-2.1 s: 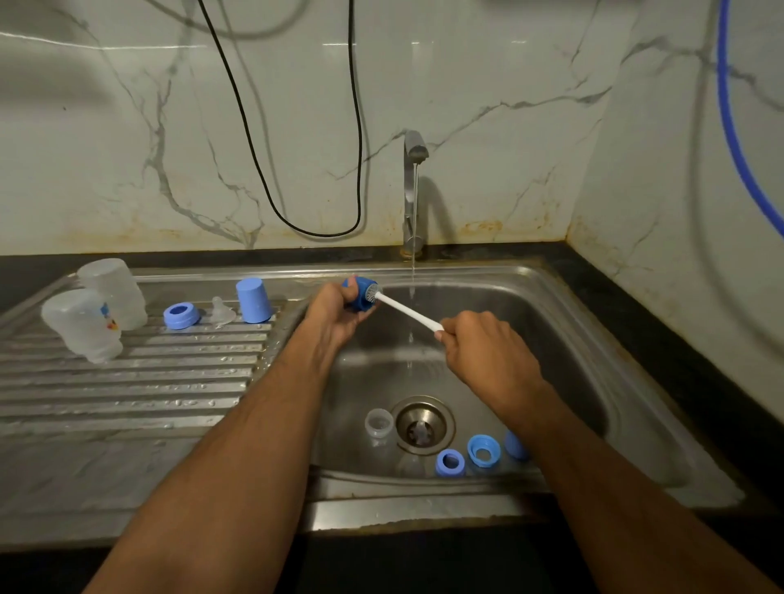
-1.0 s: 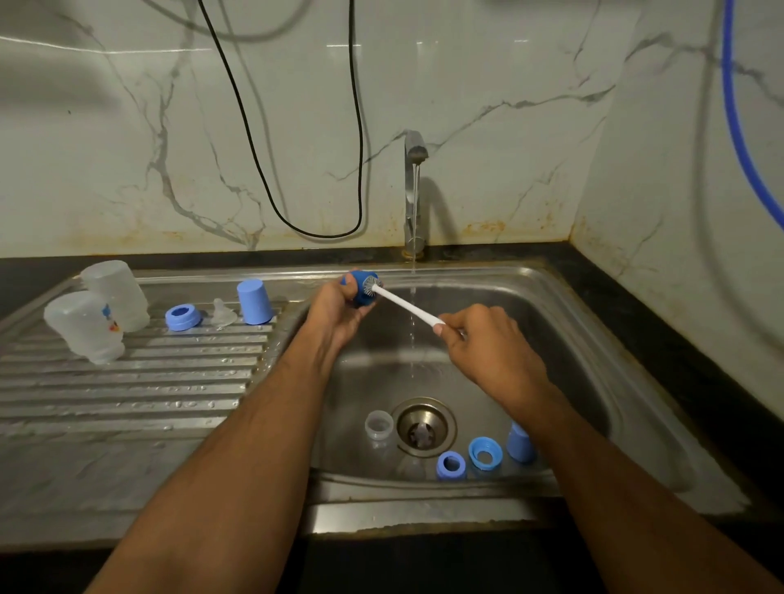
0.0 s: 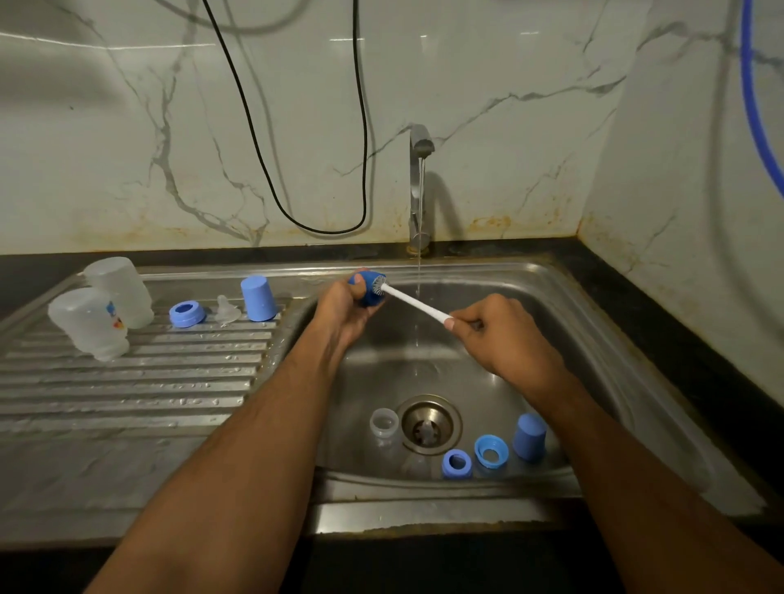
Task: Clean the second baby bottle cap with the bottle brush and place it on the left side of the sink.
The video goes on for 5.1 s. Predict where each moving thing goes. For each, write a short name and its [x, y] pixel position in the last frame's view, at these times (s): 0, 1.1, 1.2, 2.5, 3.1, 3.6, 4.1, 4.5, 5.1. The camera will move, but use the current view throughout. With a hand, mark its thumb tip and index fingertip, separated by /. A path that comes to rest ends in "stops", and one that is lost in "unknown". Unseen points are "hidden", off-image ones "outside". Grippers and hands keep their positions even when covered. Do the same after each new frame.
white bottle brush with grey head: [437, 315] [438, 317] [439, 315] [433, 315] [422, 335] [427, 316] [441, 317] [430, 324] [445, 318]
dark blue domed bottle cap: [370, 288] [373, 284] [374, 283] [376, 285] [354, 295] [373, 283] [387, 278] [367, 295] [381, 291]
left hand: [363, 288]/[366, 277] [367, 285]/[367, 274] [371, 286]/[373, 275] [372, 286]/[367, 276] [344, 269]/[353, 283] [363, 265]/[370, 275] [381, 264]/[385, 269] [367, 282]/[371, 280] [381, 292]/[376, 275]
right hand: [450, 319]/[450, 319] [448, 320]/[448, 326] [449, 319]/[448, 322] [440, 321]/[439, 327] [431, 337]/[430, 347] [433, 319]/[431, 331] [447, 322]/[445, 333] [438, 327]/[434, 335] [454, 323]/[451, 333]

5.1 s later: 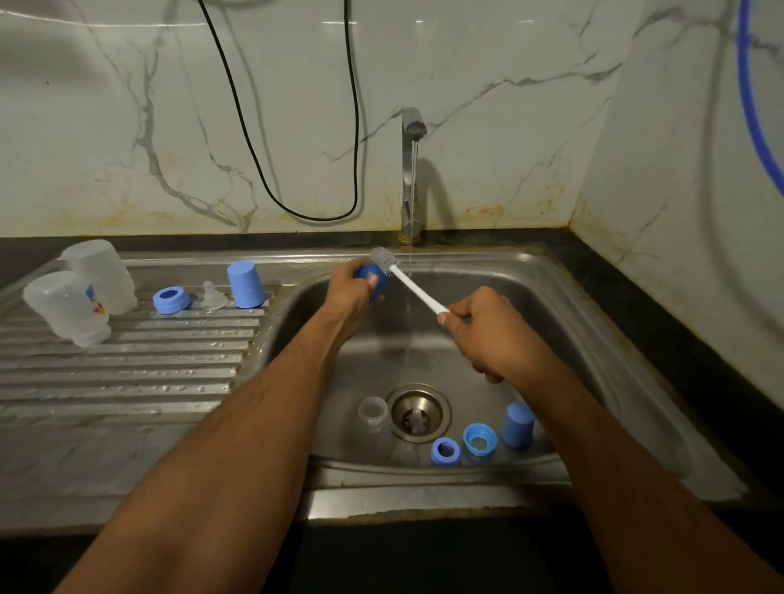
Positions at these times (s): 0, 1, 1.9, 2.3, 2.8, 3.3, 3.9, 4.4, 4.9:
white bottle brush with grey head: [435, 305] [473, 301] [472, 302] [471, 302] [471, 303] [470, 304] [471, 305] [459, 315] [423, 310]
dark blue domed bottle cap: [371, 279] [407, 290] [408, 289] [411, 290] [409, 297] [407, 289] [410, 285] [392, 284] [331, 273]
left hand: [372, 280]/[367, 263] [412, 294]/[400, 272] [404, 290]/[396, 287] [414, 298]/[404, 292] [417, 311]/[398, 292] [412, 301]/[393, 277] [414, 293]/[393, 273] [400, 292]/[381, 272] [342, 275]/[320, 255]
right hand: [444, 311]/[441, 321] [481, 305]/[486, 326] [479, 306]/[485, 322] [480, 306]/[484, 324] [479, 307]/[485, 321] [478, 308]/[483, 326] [478, 308]/[485, 326] [465, 320]/[475, 333] [429, 314]/[435, 324]

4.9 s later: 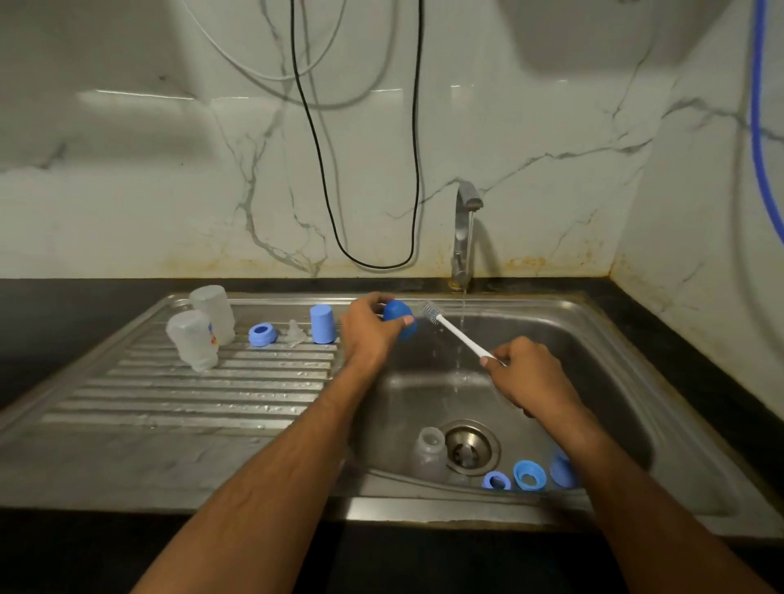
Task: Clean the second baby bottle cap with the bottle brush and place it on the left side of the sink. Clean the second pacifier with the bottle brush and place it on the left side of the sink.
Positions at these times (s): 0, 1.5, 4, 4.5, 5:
white bottle brush with grey head: [479, 352] [442, 358] [515, 370] [519, 363] [525, 366]
dark blue domed bottle cap: [398, 317] [314, 352] stops
clear silicone pacifier nipple: [467, 454] [467, 454] hidden [465, 380] [456, 348]
left hand: [408, 319]/[389, 301] [317, 338]/[298, 315] [462, 447]/[467, 445] [461, 379]/[464, 380] [444, 346]/[452, 343]
right hand: [485, 355]/[489, 365] [448, 365]/[450, 370] [517, 371]/[530, 375] [524, 366]/[536, 372] [530, 369]/[539, 377]

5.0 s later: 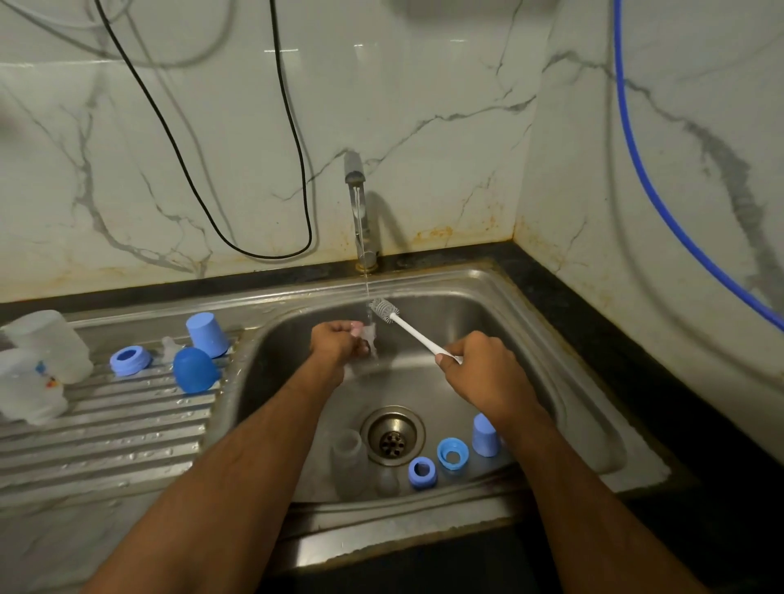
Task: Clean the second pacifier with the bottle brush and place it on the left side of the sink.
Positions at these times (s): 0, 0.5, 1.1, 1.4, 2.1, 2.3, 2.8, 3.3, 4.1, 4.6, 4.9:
white bottle brush with grey head: [434, 348] [425, 358] [408, 349] [401, 350] [398, 347] [388, 352] [390, 351] [395, 346] [384, 350] stops
clear silicone pacifier nipple: [368, 337] [344, 340] [313, 326] [311, 323] [309, 330] [313, 309] [316, 318] [313, 324] [316, 310] [314, 322] [306, 295]
left hand: [355, 336]/[363, 331] [334, 345]/[342, 331] [313, 317]/[312, 318] [314, 320]/[313, 316] [311, 303]/[322, 317] [310, 289]/[322, 291] [315, 299]/[324, 307] [317, 300]/[326, 315] [315, 289]/[323, 292] [317, 297]/[330, 307] [302, 277]/[319, 275]
right hand: [437, 351]/[449, 357] [428, 366]/[439, 365] [412, 354]/[417, 345] [409, 356]/[412, 352] [406, 356]/[408, 351] [398, 349]/[393, 364] [397, 351]/[397, 363] [404, 351]/[408, 352] [398, 350]/[392, 362] [401, 355]/[401, 353] [397, 349]/[384, 362]

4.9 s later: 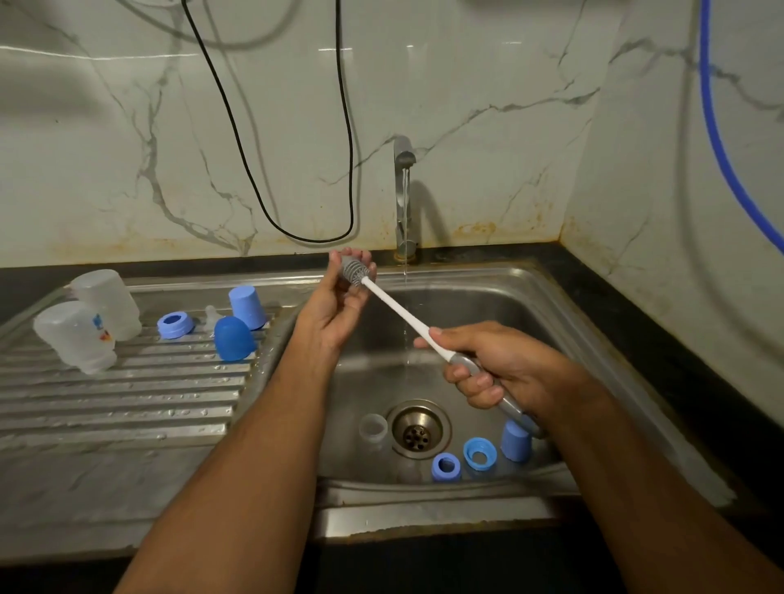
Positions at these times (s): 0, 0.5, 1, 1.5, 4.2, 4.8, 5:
white bottle brush with grey head: [425, 333] [420, 342] [428, 345] [412, 336] [409, 343] [415, 336] [401, 354]
clear silicone pacifier nipple: [348, 271] [353, 292] [348, 292] [357, 297] [367, 306] [378, 304] [352, 310]
left hand: [343, 258]/[360, 258] [352, 273]/[366, 276] [343, 273]/[354, 272] [357, 289]/[361, 289] [358, 301]/[357, 295] [372, 306]/[373, 300] [337, 314]/[341, 309]
right hand: [434, 335]/[420, 348] [429, 343]/[421, 356] [439, 346]/[423, 363] [420, 339]/[417, 354] [412, 347]/[412, 366] [418, 340]/[415, 358] [409, 356]/[406, 377]

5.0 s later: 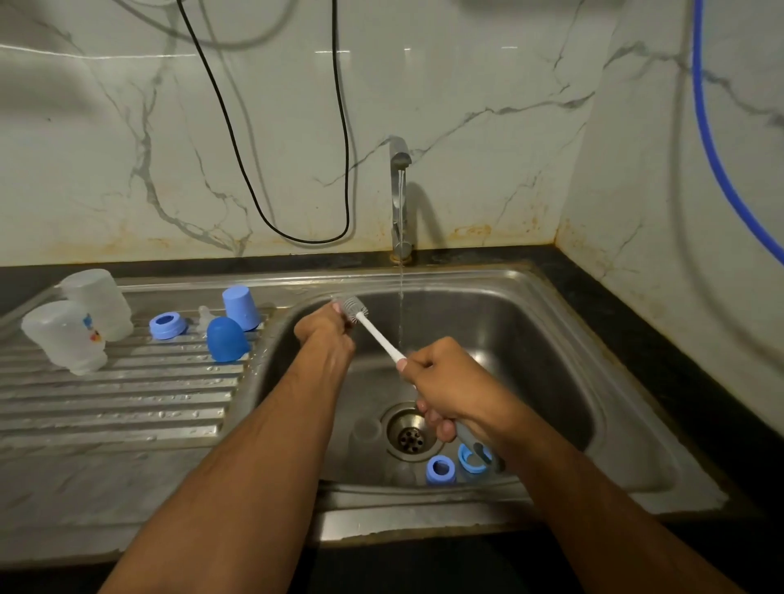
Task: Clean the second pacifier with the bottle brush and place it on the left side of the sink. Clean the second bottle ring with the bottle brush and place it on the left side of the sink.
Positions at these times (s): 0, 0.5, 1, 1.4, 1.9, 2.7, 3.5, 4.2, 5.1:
white bottle brush with grey head: [396, 355] [456, 320] [464, 313] [463, 313] [462, 316] [447, 335] [364, 322] [282, 324] [295, 333]
clear silicone pacifier nipple: [347, 311] [407, 314] [405, 313] [401, 313] [402, 306] [397, 311] [307, 289] [178, 347] [190, 336]
left hand: [332, 316]/[336, 310] [399, 309]/[407, 303] [402, 307]/[399, 298] [395, 308]/[393, 299] [397, 318]/[407, 310] [402, 313]/[396, 306] [311, 286]/[301, 270] [178, 348]/[176, 335] [190, 342]/[181, 326]
right hand: [403, 358]/[401, 379] [461, 325]/[455, 341] [469, 316]/[462, 333] [469, 318]/[461, 332] [467, 320]/[462, 334] [455, 338]/[453, 353] [370, 329]/[367, 353] [287, 329]/[286, 357] [301, 337]/[298, 362]

